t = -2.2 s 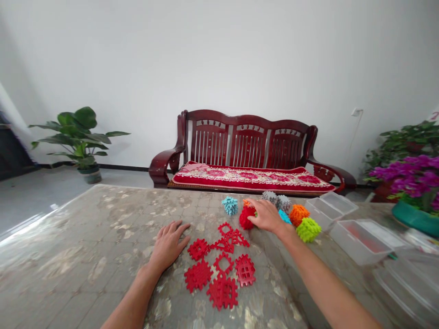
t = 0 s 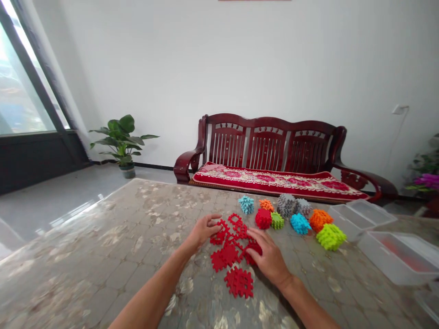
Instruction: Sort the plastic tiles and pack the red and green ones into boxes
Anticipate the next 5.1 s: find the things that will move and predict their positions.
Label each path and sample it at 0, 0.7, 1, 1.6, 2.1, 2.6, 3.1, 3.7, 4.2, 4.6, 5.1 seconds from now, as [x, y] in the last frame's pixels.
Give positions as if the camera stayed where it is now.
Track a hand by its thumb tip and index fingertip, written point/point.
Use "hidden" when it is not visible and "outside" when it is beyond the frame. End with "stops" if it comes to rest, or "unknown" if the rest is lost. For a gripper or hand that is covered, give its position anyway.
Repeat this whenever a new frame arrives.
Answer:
red square window tile: [217, 237] [217, 237] [217, 237] [217, 237] [217, 237] [217, 237] [217, 236] [215, 223] [217, 223] [229, 217] [233, 219]
red square window tile: [252, 250] [249, 243] [259, 260] stops
left hand: [223, 226]/[222, 218] [238, 236]/[234, 221] [197, 222]/[197, 214] [199, 225]/[202, 221] [200, 228]/[204, 223] [205, 232]/[209, 225] [214, 243]/[215, 229] [209, 218]/[210, 228] [215, 230]/[215, 225] [228, 225]/[226, 217] [230, 227]/[233, 217]
right hand: [250, 247]/[245, 231] [249, 250]/[241, 230] [266, 218]/[265, 199] [261, 219]/[256, 209] [236, 228]/[233, 220] [244, 229]/[234, 222] [247, 235]/[236, 229] [272, 240]/[264, 237] [277, 239]/[270, 236] stops

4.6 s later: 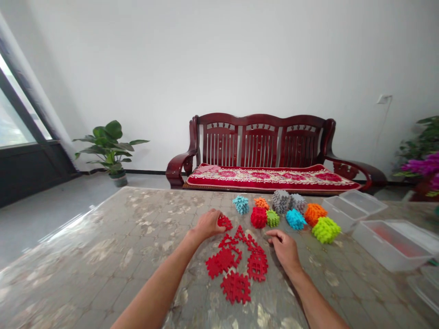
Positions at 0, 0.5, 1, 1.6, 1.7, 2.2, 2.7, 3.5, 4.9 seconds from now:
red square window tile: [223, 220] [227, 222] [233, 221] [233, 221] [233, 221] [233, 221] [233, 221] hidden hidden
red square window tile: [257, 266] [257, 266] [257, 266] [261, 265] [260, 264] [257, 260] [252, 260] [230, 221] [230, 221]
left hand: [223, 228]/[221, 220] [225, 230]/[228, 219] [239, 233]/[240, 219] [259, 281]/[255, 261] [258, 277]/[254, 261] [247, 250]/[249, 243] [200, 238]/[204, 231] stops
right hand: [273, 237]/[266, 235] [273, 238]/[265, 235] [274, 237]/[266, 234] [274, 238]/[266, 234] [274, 238]/[266, 234] [271, 238]/[264, 236] [250, 273]/[240, 250] [235, 228]/[228, 212] [265, 249]/[256, 234]

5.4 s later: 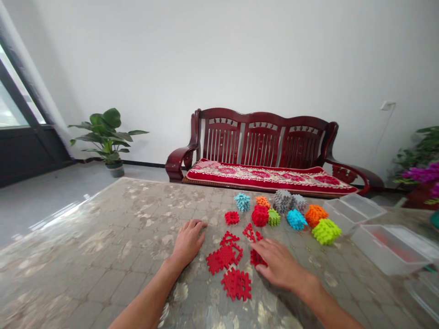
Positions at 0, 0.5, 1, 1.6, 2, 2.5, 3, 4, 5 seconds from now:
red square window tile: [257, 258] [252, 243] [250, 236] [231, 215] [231, 216] [235, 216] stops
red square window tile: [238, 284] [238, 284] [238, 284] [238, 284] [238, 284] [238, 284] [239, 284] [268, 282] [268, 282]
solid red square tile: [225, 256] [225, 256] [225, 256] [225, 256] [225, 256] [225, 256] [229, 258] [257, 264] [257, 264]
red triangular tile: [249, 232] [249, 232] hidden hidden hidden hidden [261, 241] hidden hidden
left hand: [201, 233]/[206, 227] [201, 233]/[206, 227] [201, 233]/[207, 227] [201, 233]/[207, 227] [201, 233]/[207, 227] [202, 234]/[207, 227] [225, 305]/[233, 240] [210, 223]/[212, 216] [212, 227]/[215, 221]
right hand: [259, 267]/[249, 248] [253, 235]/[248, 229] [251, 242]/[246, 224] [233, 222]/[227, 208] [233, 223]/[225, 207] [247, 232]/[236, 226] [261, 248]/[254, 237] [275, 224]/[277, 208] [277, 224]/[283, 214]

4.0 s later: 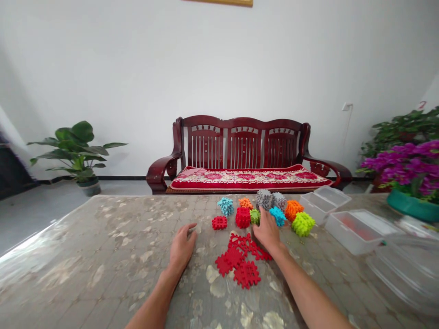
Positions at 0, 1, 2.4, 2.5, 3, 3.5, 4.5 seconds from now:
short stack of red tiles: [219, 223] [219, 223] [214, 222] [213, 222] [215, 226] [211, 228] hidden
left hand: [193, 232]/[196, 225] [196, 236]/[200, 229] [210, 229]/[214, 214] [210, 229]/[214, 216] [210, 235]/[214, 218] [213, 236]/[212, 218] [211, 243]/[213, 230]
right hand: [258, 224]/[259, 207] [260, 223]/[265, 213] [220, 229]/[216, 216] [219, 230]/[214, 219] [217, 237]/[217, 225] [217, 236]/[213, 226] unknown

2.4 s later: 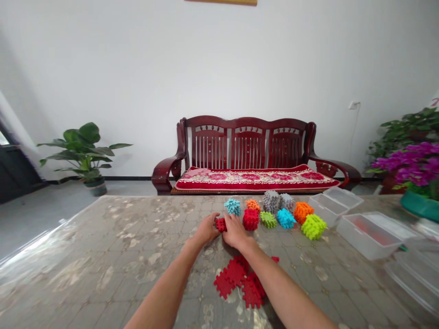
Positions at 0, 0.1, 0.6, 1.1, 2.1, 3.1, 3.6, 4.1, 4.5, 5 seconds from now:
stack of pale blue tiles: [233, 207] [233, 207] [233, 207] [233, 207] [233, 207] [232, 207] [236, 205] [240, 203] stops
short stack of red tiles: [221, 224] [220, 224] [222, 228] [219, 230] hidden [293, 233] stops
left hand: [217, 231]/[220, 215] [217, 231]/[221, 217] [217, 237]/[221, 219] [221, 238]/[218, 219] [219, 245]/[220, 232] [233, 220]/[226, 208] unknown
right hand: [227, 231]/[223, 217] [226, 232]/[221, 221] [225, 240]/[224, 226] [224, 238]/[220, 228] unknown

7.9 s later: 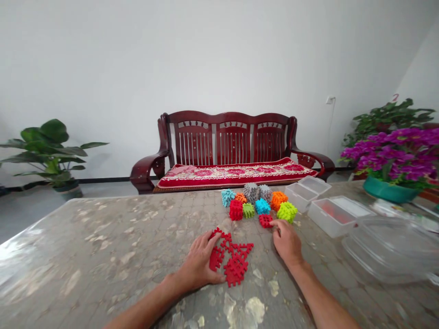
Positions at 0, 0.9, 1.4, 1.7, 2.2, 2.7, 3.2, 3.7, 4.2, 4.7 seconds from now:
red square window tile: [237, 268] [251, 253] [256, 232] [268, 219] [266, 217] [267, 217] [266, 219] [266, 219] hidden hidden
solid red square tile: [217, 257] [228, 246] [228, 246] [228, 246] [228, 246] [228, 246] [228, 246] [228, 244] [260, 218] [269, 218]
solid red square tile: [213, 265] [219, 259] stops
solid red square tile: [233, 276] [247, 256] stops
left hand: [223, 283]/[221, 235] [184, 232]/[181, 221] [185, 234]/[186, 225] [185, 234]/[186, 225] unknown
right hand: [278, 231]/[270, 225] [252, 266]/[244, 245] [259, 239]/[254, 226] [268, 221]/[270, 213] [262, 222]/[270, 212] [268, 224]/[271, 209] [268, 228]/[267, 213] [232, 254]/[227, 234] [259, 224]/[263, 213] [270, 224]/[276, 214]

